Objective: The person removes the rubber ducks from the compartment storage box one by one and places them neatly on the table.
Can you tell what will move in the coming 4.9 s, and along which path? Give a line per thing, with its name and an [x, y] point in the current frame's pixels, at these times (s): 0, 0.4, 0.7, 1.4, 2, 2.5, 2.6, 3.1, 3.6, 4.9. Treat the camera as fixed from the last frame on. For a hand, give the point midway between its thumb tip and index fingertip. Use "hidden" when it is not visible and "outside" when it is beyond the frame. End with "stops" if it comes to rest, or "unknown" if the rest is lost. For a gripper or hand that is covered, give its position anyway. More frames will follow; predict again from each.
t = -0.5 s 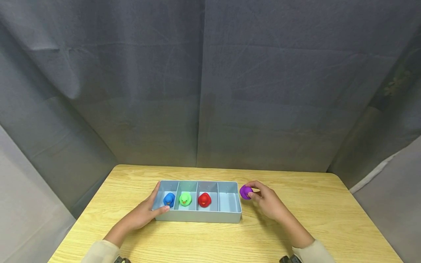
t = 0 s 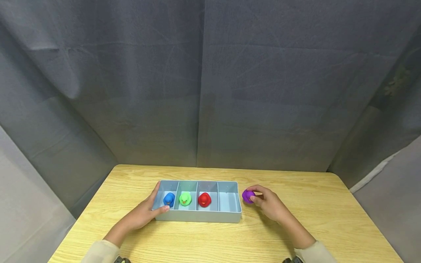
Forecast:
right hand: [254, 192] [255, 197] [255, 199] [255, 200] [256, 194] [251, 190] [250, 189] [240, 188] [229, 190] [211, 193]

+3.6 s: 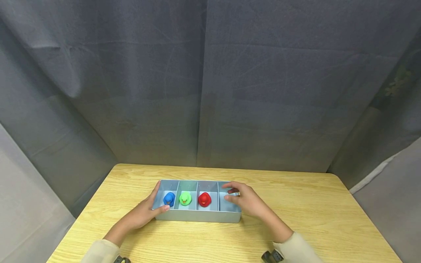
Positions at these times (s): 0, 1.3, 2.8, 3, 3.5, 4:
right hand: [229, 190] [211, 193] [210, 197] [211, 196] [212, 193] [213, 190]

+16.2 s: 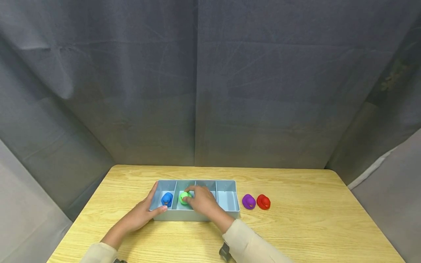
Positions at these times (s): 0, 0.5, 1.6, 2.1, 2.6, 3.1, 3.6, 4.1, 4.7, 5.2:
green rubber duck: [185, 197] [186, 195] [186, 192] [191, 190] [196, 190] [204, 188] [211, 189] [218, 190] [227, 189] [235, 188]
right hand: [191, 194] [191, 191] [193, 189] [196, 188] [201, 187] [209, 185] [217, 186] [224, 187] [233, 186] [241, 184]

